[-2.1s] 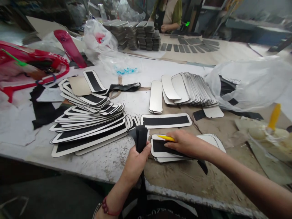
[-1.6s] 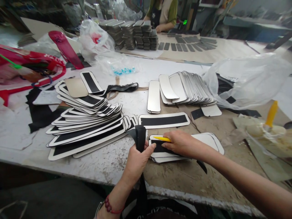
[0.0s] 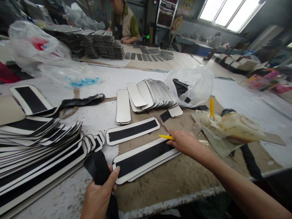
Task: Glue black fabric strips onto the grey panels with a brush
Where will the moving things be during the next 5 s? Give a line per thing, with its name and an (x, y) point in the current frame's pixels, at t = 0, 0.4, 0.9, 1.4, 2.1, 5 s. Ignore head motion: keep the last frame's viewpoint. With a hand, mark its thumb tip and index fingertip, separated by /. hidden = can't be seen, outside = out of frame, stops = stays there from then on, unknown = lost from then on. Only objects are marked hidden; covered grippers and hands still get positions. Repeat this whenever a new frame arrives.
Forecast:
yellow-handled glue brush: (172, 138) (188, 137) (197, 150) (201, 160) (192, 135) (229, 112)
bunch of black fabric strips: (99, 168) (97, 169) (94, 176) (99, 181) (91, 153) hidden
black fabric strip: (144, 158) (148, 153) (153, 154) (157, 159) (144, 145) (136, 131)
grey rounded panel: (144, 158) (149, 157) (153, 165) (158, 170) (144, 147) (136, 131)
left hand: (118, 167)/(113, 170) (119, 168)/(112, 169) (110, 176)/(114, 177) (118, 181)/(118, 170) (104, 150)/(107, 164) unknown
right hand: (169, 142)/(171, 138) (179, 135)/(182, 142) (180, 146)/(187, 152) (188, 152)/(190, 157) (179, 129)/(180, 138) (223, 113)/(222, 114)

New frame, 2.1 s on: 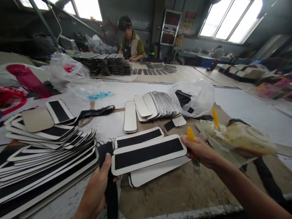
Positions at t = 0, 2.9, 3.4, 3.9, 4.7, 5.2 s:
yellow-handled glue brush: (193, 144) (233, 122) (248, 124) (226, 136) (177, 162) (198, 159)
bunch of black fabric strips: (105, 156) hidden hidden (113, 171) stops
black fabric strip: (149, 153) (142, 140) stops
grey rounded panel: (149, 153) (142, 139) stops
right hand: (181, 137)/(182, 146) (227, 123)/(226, 124) (240, 121)/(242, 126) unknown

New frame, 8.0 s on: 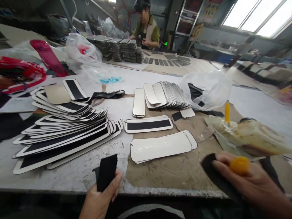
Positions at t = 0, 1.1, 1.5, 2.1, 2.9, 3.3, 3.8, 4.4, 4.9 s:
yellow-handled glue brush: (238, 167) (142, 144) (148, 146) (184, 137) (188, 137) (202, 145) (208, 151) (213, 153) (207, 153)
bunch of black fabric strips: (107, 172) (123, 144) (123, 143) (123, 145) (122, 144) (122, 144) (123, 146) (122, 147) (115, 150)
black fabric strip: (220, 178) (158, 158) (160, 158) (158, 146) (158, 147) (159, 147) (161, 148) (169, 149) (166, 150)
grey rounded panel: (161, 147) (161, 147) (161, 147) (161, 147) (161, 147) (162, 145) (163, 148) (170, 149) (167, 150)
left hand: (122, 168)/(119, 172) (133, 149)/(132, 152) (135, 148)/(131, 153) (136, 149)/(130, 152) (136, 149)/(129, 153) (136, 151)/(129, 152) (137, 152)/(130, 154) (134, 151)/(129, 148) (129, 153)/(126, 158)
right hand: (205, 165)/(208, 168) (141, 146)/(144, 145) (149, 150)/(152, 148) (180, 140)/(183, 140) (185, 142)/(188, 138) (195, 143)/(196, 148) (197, 146)/(194, 147) (198, 146)/(199, 153) (197, 142)/(198, 150)

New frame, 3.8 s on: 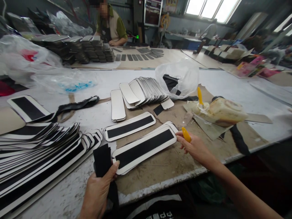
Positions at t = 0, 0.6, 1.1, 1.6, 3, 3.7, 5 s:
yellow-handled glue brush: (187, 137) (190, 138) (185, 140) (185, 139) (181, 144) (184, 146) (178, 143)
bunch of black fabric strips: (103, 160) (101, 162) (89, 171) (91, 167) (88, 171) (89, 169) (87, 166)
black fabric strip: (145, 148) (153, 146) (150, 148) (143, 150) (143, 153) stops
grey rounded panel: (145, 148) (152, 147) (148, 150) (142, 151) (142, 155) stops
left hand: (120, 162)/(114, 165) (115, 163)/(111, 160) (106, 168)/(106, 174) (105, 163)/(108, 164) (108, 168)/(109, 166) (109, 167)/(106, 177) (100, 164)/(104, 159)
right hand: (177, 136)/(176, 137) (177, 136)/(180, 141) (174, 133)/(178, 139) (174, 132)/(177, 142) (168, 142)/(178, 153) (172, 140)/(177, 149) (166, 138)/(172, 145)

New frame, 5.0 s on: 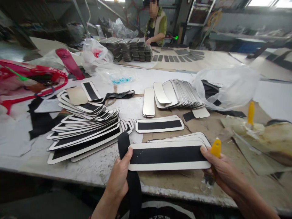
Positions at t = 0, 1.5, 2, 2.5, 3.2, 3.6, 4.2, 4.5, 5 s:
yellow-handled glue brush: (214, 158) (209, 144) (237, 119) (183, 150) (214, 154) (236, 160) (213, 166) (185, 172) (186, 160)
bunch of black fabric strips: (124, 146) (121, 137) (126, 132) (137, 148) (134, 149) (134, 149) (134, 150) stops
black fabric strip: (167, 155) (159, 145) (157, 126) stops
grey rounded panel: (168, 155) (160, 145) (157, 126) stops
left hand: (133, 148)/(135, 145) (129, 138)/(130, 137) (138, 138)/(134, 141) (147, 154)/(145, 156) (146, 156)/(142, 157) (147, 155)/(141, 156) (149, 156)/(142, 158) (149, 156)/(145, 161) (146, 156)/(146, 165)
right hand: (200, 148)/(204, 158) (197, 133)/(199, 145) (223, 113)/(213, 120) (183, 142)/(178, 146) (207, 148)/(205, 150) (224, 152)/(221, 151) (201, 159)/(198, 156) (180, 167)/(176, 167) (181, 156)/(180, 159)

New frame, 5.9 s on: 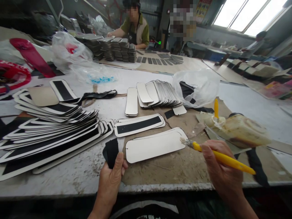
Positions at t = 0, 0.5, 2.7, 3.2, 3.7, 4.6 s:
yellow-handled glue brush: (214, 155) (146, 162) outside (153, 186) (154, 155) (144, 145)
bunch of black fabric strips: (111, 153) (121, 165) (103, 194) (99, 177) (109, 146) (118, 149)
black fabric strip: hidden hidden hidden (128, 195) (142, 169) (151, 154)
left hand: (122, 154)/(125, 162) (129, 168)/(137, 176) (123, 207)/(123, 202) (118, 194)/(113, 207) (123, 158)/(120, 168) (127, 153)/(127, 155)
right hand: (206, 149)/(203, 150) (129, 165)/(135, 165) (129, 210)/(126, 206) (138, 183)/(130, 187) (142, 158)/(146, 165) (143, 146)/(142, 148)

